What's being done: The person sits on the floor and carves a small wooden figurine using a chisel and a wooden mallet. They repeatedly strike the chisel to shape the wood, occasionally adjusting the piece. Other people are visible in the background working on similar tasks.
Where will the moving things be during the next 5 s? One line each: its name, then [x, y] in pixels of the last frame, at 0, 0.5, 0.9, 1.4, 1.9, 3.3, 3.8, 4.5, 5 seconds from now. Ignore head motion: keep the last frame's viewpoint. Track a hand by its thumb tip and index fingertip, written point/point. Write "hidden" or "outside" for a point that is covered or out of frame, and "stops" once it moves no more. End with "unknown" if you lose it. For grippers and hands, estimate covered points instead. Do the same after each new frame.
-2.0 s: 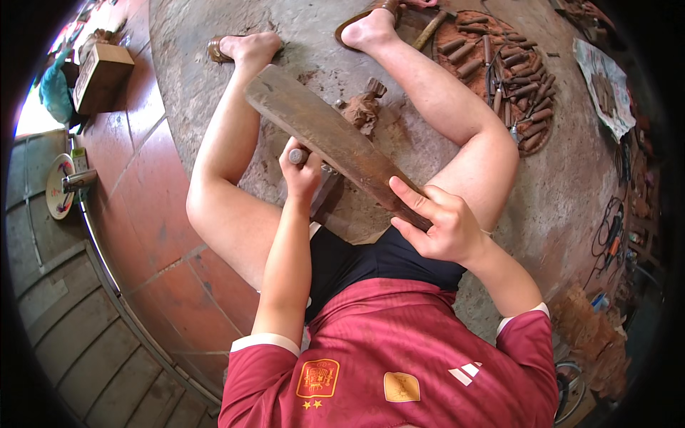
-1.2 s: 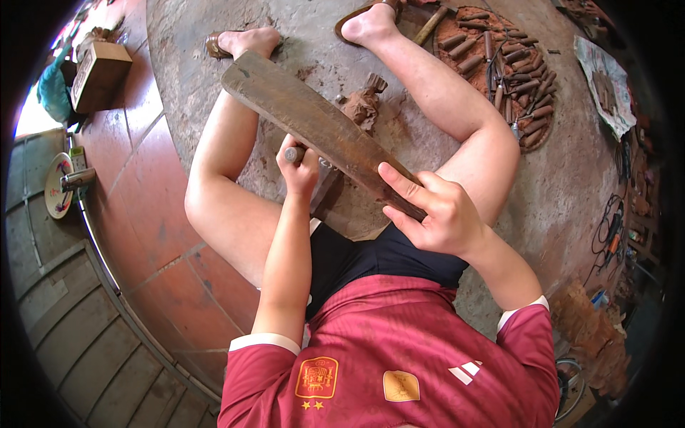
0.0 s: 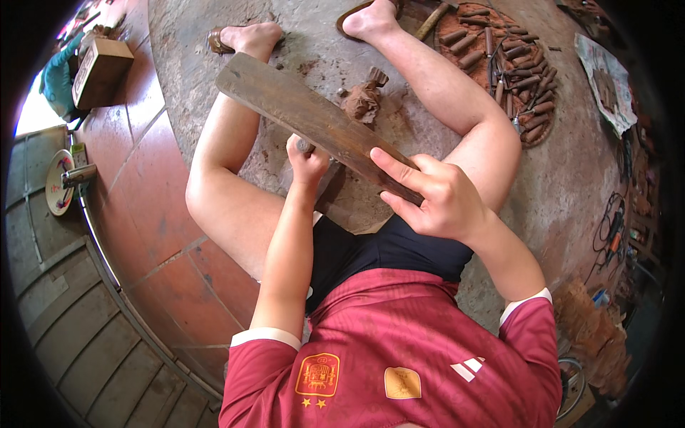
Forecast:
flat wooden mallet: [319, 124] [326, 155] [305, 229] [314, 203] [317, 200] [357, 120] [356, 128] [334, 123] [326, 120]
wooden-handled chisel: [306, 148] [299, 153] [292, 157] [298, 152] [302, 156] [312, 129] [297, 140] stops
left hand: [320, 137]/[324, 134] [327, 140]/[322, 135] [310, 150]/[308, 145] [315, 148]/[314, 144] [320, 151]/[318, 148] [321, 130]/[327, 123] [309, 137]/[310, 136] [306, 133]/[311, 125] [305, 130]/[312, 124]
right hand: [394, 196]/[376, 150] [386, 221]/[373, 188] [374, 266]/[355, 248] [380, 247]/[362, 227] [386, 240]/[365, 224] [408, 207]/[405, 165] [406, 208]/[404, 167] [395, 202]/[383, 158] [391, 196]/[374, 150]

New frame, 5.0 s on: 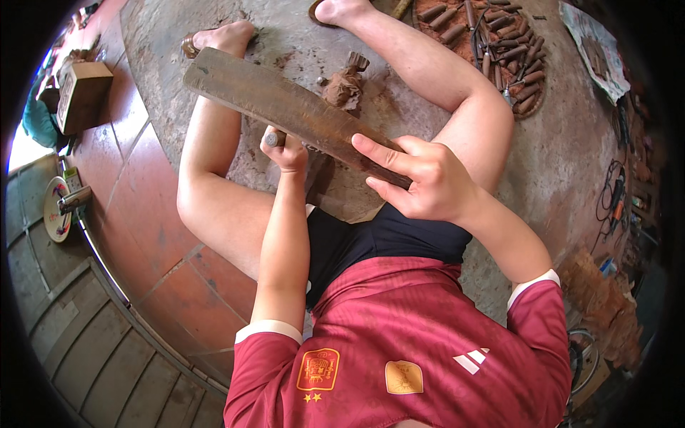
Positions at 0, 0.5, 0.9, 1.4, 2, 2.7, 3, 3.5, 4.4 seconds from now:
flat wooden mallet: [300, 112] [289, 131] [300, 120] [294, 121] [305, 117] [316, 100] [329, 116] [335, 103] [360, 117]
wooden-handled chisel: [277, 139] hidden hidden hidden hidden [291, 111] [291, 116] [278, 113] [293, 126]
left hand: [287, 124]/[293, 118] [301, 126]/[298, 118] [290, 115]/[292, 108] [291, 116]/[294, 111] [305, 118]/[307, 116] [309, 108]/[312, 106] [305, 106]/[310, 104] [286, 101]/[287, 97] [307, 110]/[299, 119]
right hand: [378, 183]/[353, 138] [367, 183]/[334, 145] [378, 179]/[349, 138] [377, 183]/[348, 141] [382, 179]/[355, 135] [377, 165]/[357, 119] [380, 175]/[359, 129] [392, 180]/[380, 125] [401, 181]/[394, 133]

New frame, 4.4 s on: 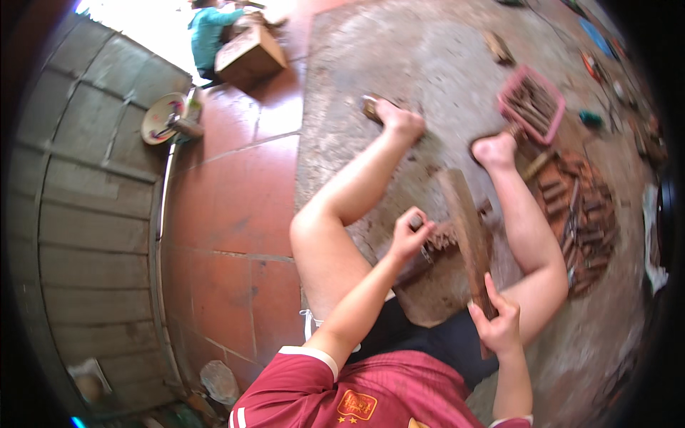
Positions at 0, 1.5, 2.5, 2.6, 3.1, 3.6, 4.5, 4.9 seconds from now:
flat wooden mallet: [472, 251] hidden [553, 282] [526, 273] [510, 270] [495, 271] [473, 256] [464, 250]
wooden-handled chisel: [417, 228] [411, 223] [413, 224] [410, 224] [404, 231] [402, 236] [441, 243] [441, 242]
left hand: [433, 222]/[424, 226] [428, 212]/[419, 224] [431, 218]/[423, 228] [426, 215]/[421, 226] [422, 220]/[413, 230] [421, 226]/[414, 239] [454, 244]/[443, 247] [451, 244]/[447, 244]
right hand: [474, 308]/[487, 273] [457, 134]/[479, 117] [516, 319]/[542, 290] [493, 322]/[524, 286] [482, 320]/[511, 283] [474, 323]/[500, 286] [465, 323]/[493, 279] [465, 323]/[487, 278]

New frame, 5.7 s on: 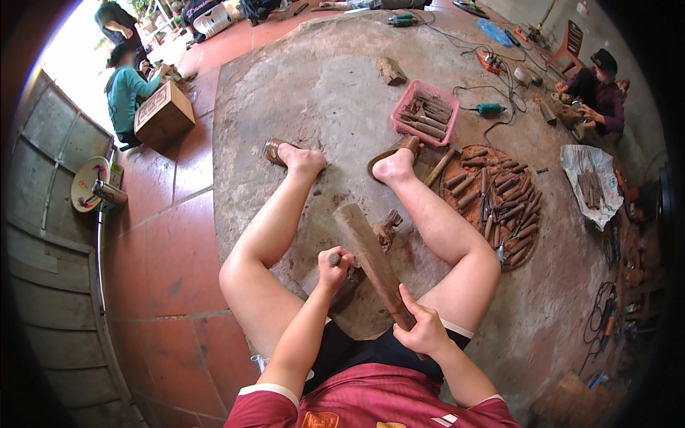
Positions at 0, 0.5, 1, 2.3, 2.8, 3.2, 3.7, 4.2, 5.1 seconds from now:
flat wooden mallet: [375, 265] [368, 261] [372, 249] [363, 254] [361, 256] [352, 232] [361, 236] [366, 247] [365, 247]
wooden-handled chisel: [335, 260] [341, 256] [333, 249] [324, 260] [324, 251] [333, 241] [334, 240] [325, 241] [323, 259]
left hand: [348, 255]/[345, 261] [350, 254]/[349, 257] [341, 247]/[344, 254] [334, 255]/[335, 263] [335, 247]/[339, 252] [347, 239]/[350, 239] [344, 240]/[347, 241] [337, 236]/[338, 242] [336, 248]/[330, 260]
right hand: [399, 326]/[404, 282] [396, 321]/[399, 276] [403, 308]/[401, 266] [398, 315]/[393, 273] [397, 316]/[390, 273] [389, 292]/[380, 250] [391, 286]/[380, 244] [397, 301]/[388, 257] [399, 306]/[391, 261]

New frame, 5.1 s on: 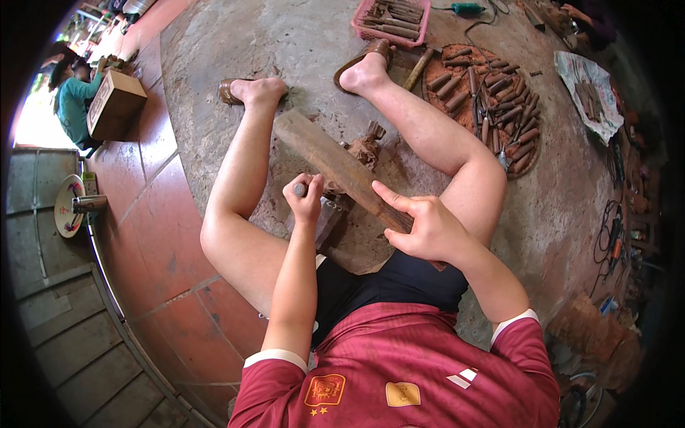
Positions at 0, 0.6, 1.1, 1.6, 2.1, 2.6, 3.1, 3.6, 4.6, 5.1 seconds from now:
flat wooden mallet: [342, 170] [339, 172] [333, 176] [334, 202] [335, 186] [344, 171] [339, 176] [340, 176] [324, 174] [307, 171]
wooden-handled chisel: [304, 192] [294, 200] [295, 200] [299, 199] [302, 198] [306, 197] [302, 198] [291, 188] stops
left hand: [315, 177]/[312, 191] [304, 187]/[307, 199] [306, 188]/[310, 198] [321, 184]/[321, 192] [330, 175]/[328, 177] [317, 186]/[321, 195] [313, 186]/[316, 195] [300, 176]/[303, 187] [290, 171]/[298, 183] [299, 169]/[303, 175]
right hand: [395, 234]/[377, 182] [391, 236]/[372, 184] [387, 238]/[367, 187] [391, 248]/[359, 219] [398, 243]/[377, 210] [401, 239]/[388, 199] [400, 241]/[385, 203] [401, 241]/[386, 201] [384, 231]/[363, 190] [373, 224]/[348, 185]

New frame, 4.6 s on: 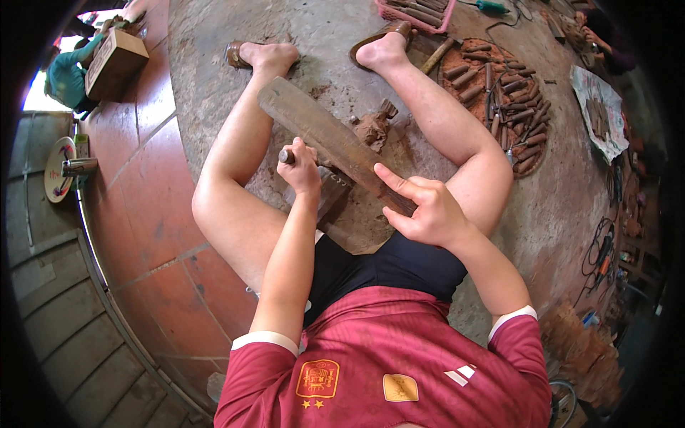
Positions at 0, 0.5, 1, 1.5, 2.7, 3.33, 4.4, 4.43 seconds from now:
flat wooden mallet: [336, 143] [319, 139] [322, 150] [320, 146] [340, 133] [407, 154] [400, 180] [400, 180]
wooden-handled chisel: [291, 157] [294, 153] hidden hidden hidden [323, 150] [309, 159] [309, 160]
carved wooden figurine: [366, 135] [366, 135] [366, 135] [366, 135] [366, 135] [366, 135] [351, 151] [351, 152]
left hand: [295, 139]/[302, 153] [303, 139]/[308, 145] [319, 138]/[316, 138] [318, 133]/[315, 133] [324, 132]/[326, 127] [343, 144]/[335, 153] [357, 172]/[343, 159] [357, 172]/[342, 159]
right hand: [392, 211]/[377, 165] [382, 203]/[363, 158] [381, 201]/[353, 162] [384, 201]/[355, 161] [389, 172]/[357, 133] [406, 188]/[412, 142] [398, 219]/[405, 187] [398, 220]/[405, 188]

